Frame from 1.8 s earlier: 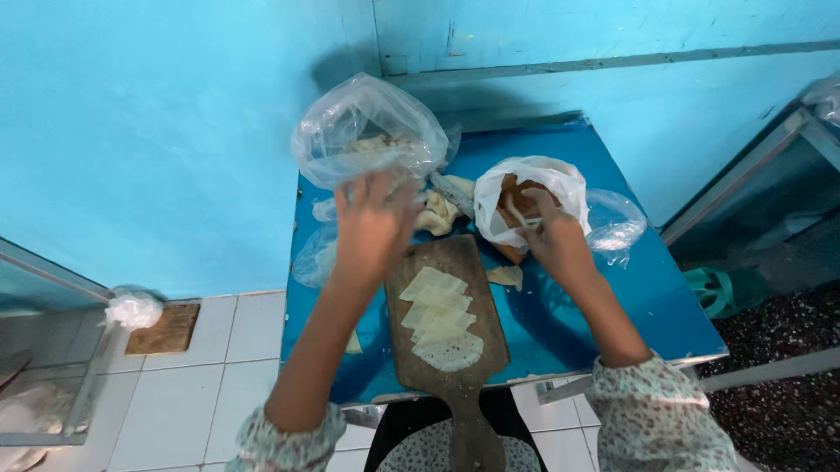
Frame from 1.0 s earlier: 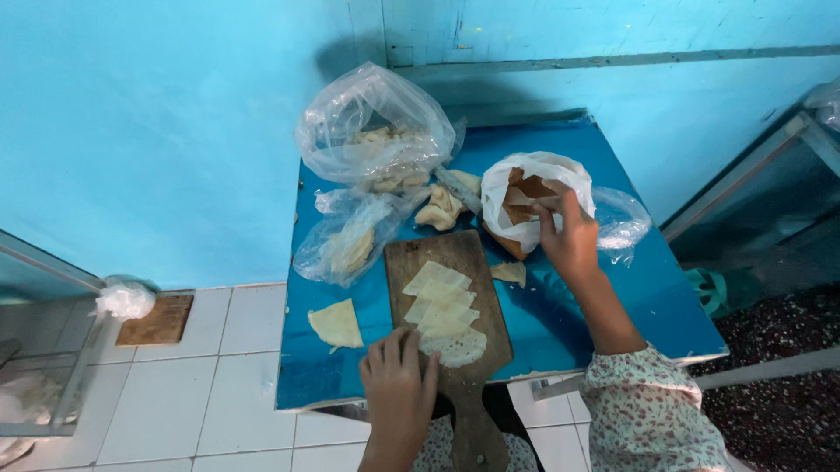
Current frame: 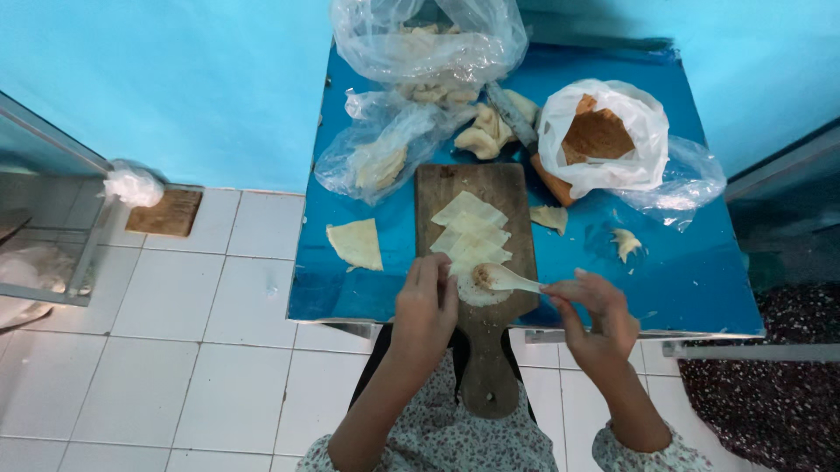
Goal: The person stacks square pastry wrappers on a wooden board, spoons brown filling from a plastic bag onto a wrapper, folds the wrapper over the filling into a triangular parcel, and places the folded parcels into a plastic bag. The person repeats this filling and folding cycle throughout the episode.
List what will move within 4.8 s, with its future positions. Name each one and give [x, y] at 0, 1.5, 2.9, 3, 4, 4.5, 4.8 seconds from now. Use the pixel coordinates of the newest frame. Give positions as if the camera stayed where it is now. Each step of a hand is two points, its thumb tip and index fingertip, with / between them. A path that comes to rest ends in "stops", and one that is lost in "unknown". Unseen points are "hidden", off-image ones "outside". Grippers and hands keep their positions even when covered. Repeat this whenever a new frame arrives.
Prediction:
white plastic spoon: [507, 279] [554, 125] [464, 260] [471, 262] [520, 148] stops
thin pastry wrapper: [482, 287] [444, 259] [442, 258] [441, 258] [437, 264] stops
left hand: [453, 281]/[447, 262] [426, 266]/[420, 242] [424, 267]/[419, 238] [423, 266]/[418, 239] [423, 278]/[410, 262] [422, 273]/[420, 252] [427, 276]/[416, 239]
right hand: [558, 293]/[583, 275] [590, 112]/[615, 80] [522, 286]/[520, 281] [529, 289]/[533, 289] [566, 191]/[592, 163] [456, 276]/[471, 246] [456, 277]/[492, 235]

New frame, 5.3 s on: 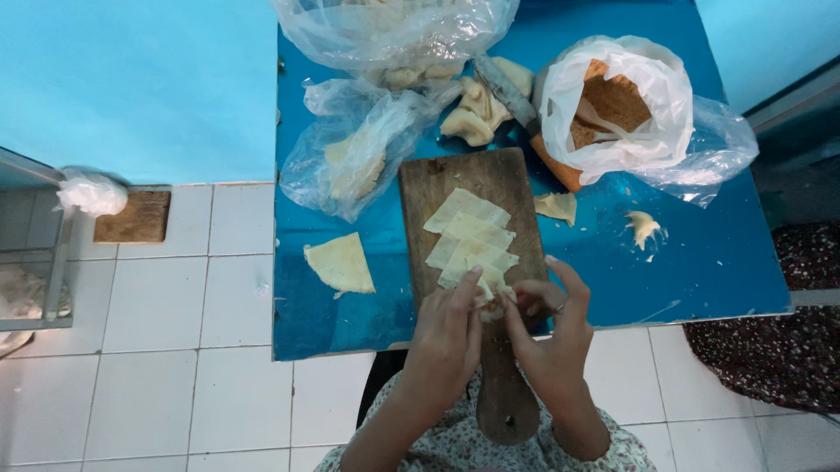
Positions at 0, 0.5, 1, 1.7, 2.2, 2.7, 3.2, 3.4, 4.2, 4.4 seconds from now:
left hand: [477, 312]/[474, 268] [482, 321]/[480, 283] [470, 309]/[469, 280] [476, 319]/[480, 285] [465, 334]/[485, 282] [474, 330]/[491, 281] [471, 327]/[480, 293] [464, 317]/[477, 297] [464, 322]/[475, 295] [467, 331]/[478, 309]
right hand: [506, 299]/[554, 261] [503, 304]/[552, 275] [495, 310]/[521, 280] [492, 313]/[526, 282] [505, 324]/[501, 305] [502, 311]/[514, 267] [494, 305]/[522, 251] [493, 304]/[516, 231] [494, 309]/[493, 292] [499, 323]/[508, 290]

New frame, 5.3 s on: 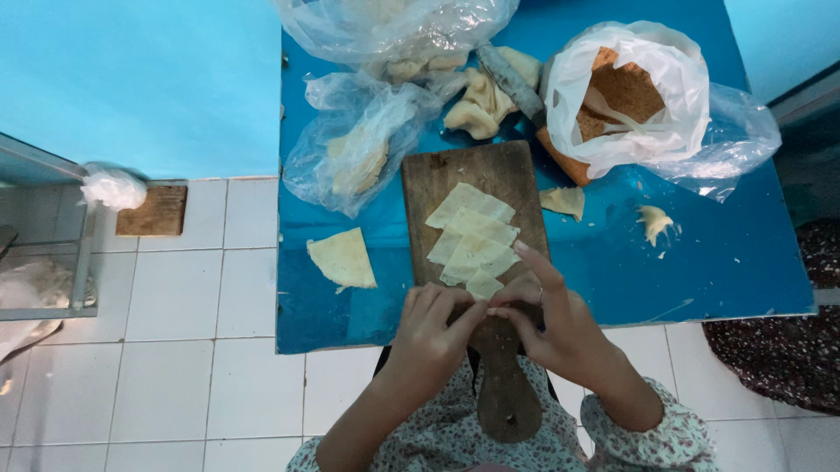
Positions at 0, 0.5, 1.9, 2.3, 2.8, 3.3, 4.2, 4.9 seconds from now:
white plastic spoon: [614, 117] [614, 117] [614, 117] [614, 117] [614, 117] [614, 117] [585, 123] [588, 123]
thin pastry wrapper: [484, 291] [484, 294] [492, 284] [490, 292] [490, 285] [475, 273] hidden hidden
left hand: [470, 326]/[480, 302] [473, 302]/[476, 298] [474, 308]/[486, 280] [472, 311]/[483, 289] [471, 297]/[481, 277] [468, 279]/[472, 263] [445, 243]/[441, 197] [432, 279]/[411, 258]
right hand: [501, 312]/[522, 244] [501, 296]/[525, 257] [506, 292]/[507, 242] [503, 305]/[503, 243] [502, 289]/[524, 243] [553, 290]/[600, 245] [600, 110]/[630, 54] [624, 113]/[675, 62]

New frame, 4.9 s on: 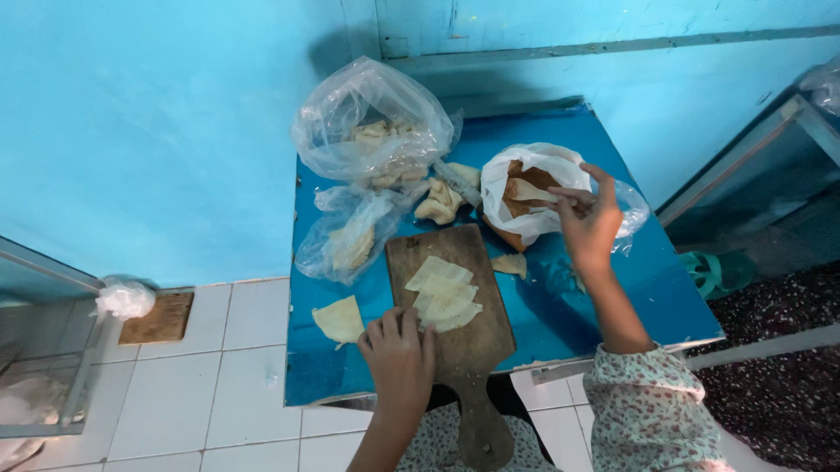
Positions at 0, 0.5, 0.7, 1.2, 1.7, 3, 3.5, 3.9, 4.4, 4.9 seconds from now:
white plastic spoon: [535, 194] [549, 200] [549, 197] [552, 196] [501, 283] [471, 291] [474, 294] [538, 201] [522, 196] [522, 196]
right hand: [558, 184]/[580, 149] [571, 186]/[589, 156] [577, 184]/[596, 155] [583, 181]/[603, 151] [542, 272]/[550, 240] [516, 295]/[527, 283] [528, 291]/[540, 279] [573, 205]/[592, 180] [455, 322]/[447, 286] [467, 316]/[470, 282]

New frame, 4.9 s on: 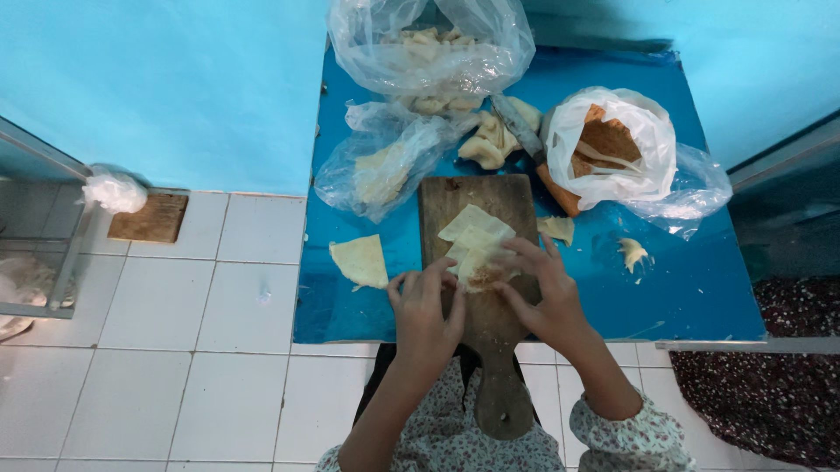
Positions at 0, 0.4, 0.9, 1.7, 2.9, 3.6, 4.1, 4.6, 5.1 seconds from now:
thin pastry wrapper: [482, 274] [484, 274] [488, 291] [481, 291] [480, 288] [476, 283] stops
left hand: [459, 288]/[452, 263] [462, 287]/[458, 261] [465, 300]/[458, 271] [465, 310]/[460, 286] [468, 319]/[482, 288] [467, 303]/[470, 291] [466, 297]/[471, 287] [465, 291]/[465, 286] [459, 291]/[465, 286]
right hand: [499, 286]/[514, 251] [508, 277]/[533, 233] [515, 291]/[543, 240] [496, 297]/[537, 250] [499, 317]/[507, 273] [486, 306]/[494, 275] [481, 293]/[499, 228] [487, 301]/[491, 255] [482, 284]/[498, 215]

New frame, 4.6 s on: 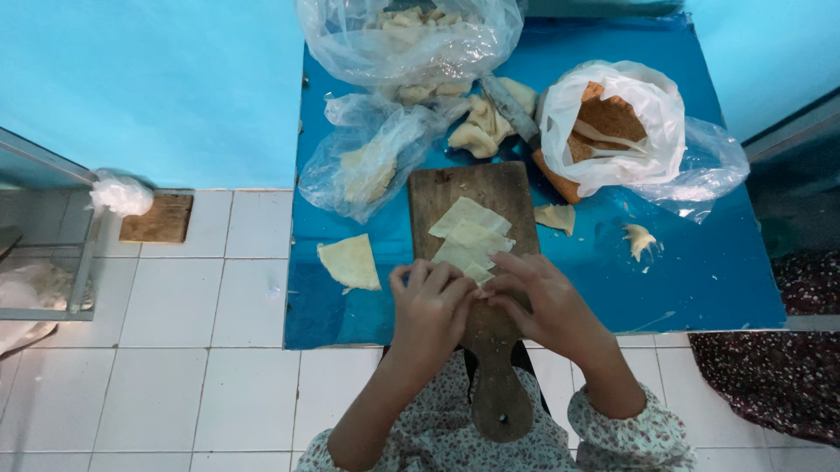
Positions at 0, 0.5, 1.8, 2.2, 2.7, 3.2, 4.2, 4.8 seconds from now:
white plastic spoon: [608, 139] [608, 139] [608, 139] [608, 139] [608, 139] [608, 139] [576, 123] [589, 124]
thin pastry wrapper: [480, 286] [480, 284] [477, 281] [484, 272] [460, 245] hidden hidden hidden
left hand: [471, 294]/[470, 288] [465, 293]/[470, 287] [467, 282]/[467, 275] [461, 288]/[472, 271] [452, 257]/[462, 232] [475, 204]/[485, 178] [427, 279]/[414, 250] [433, 260]/[417, 238]
right hand: [494, 303]/[497, 256] [489, 285]/[503, 211] [488, 284]/[498, 222] [511, 260]/[544, 209] [554, 308]/[606, 265] [588, 288]/[626, 249] [580, 102]/[592, 65] [638, 97]/[655, 63]

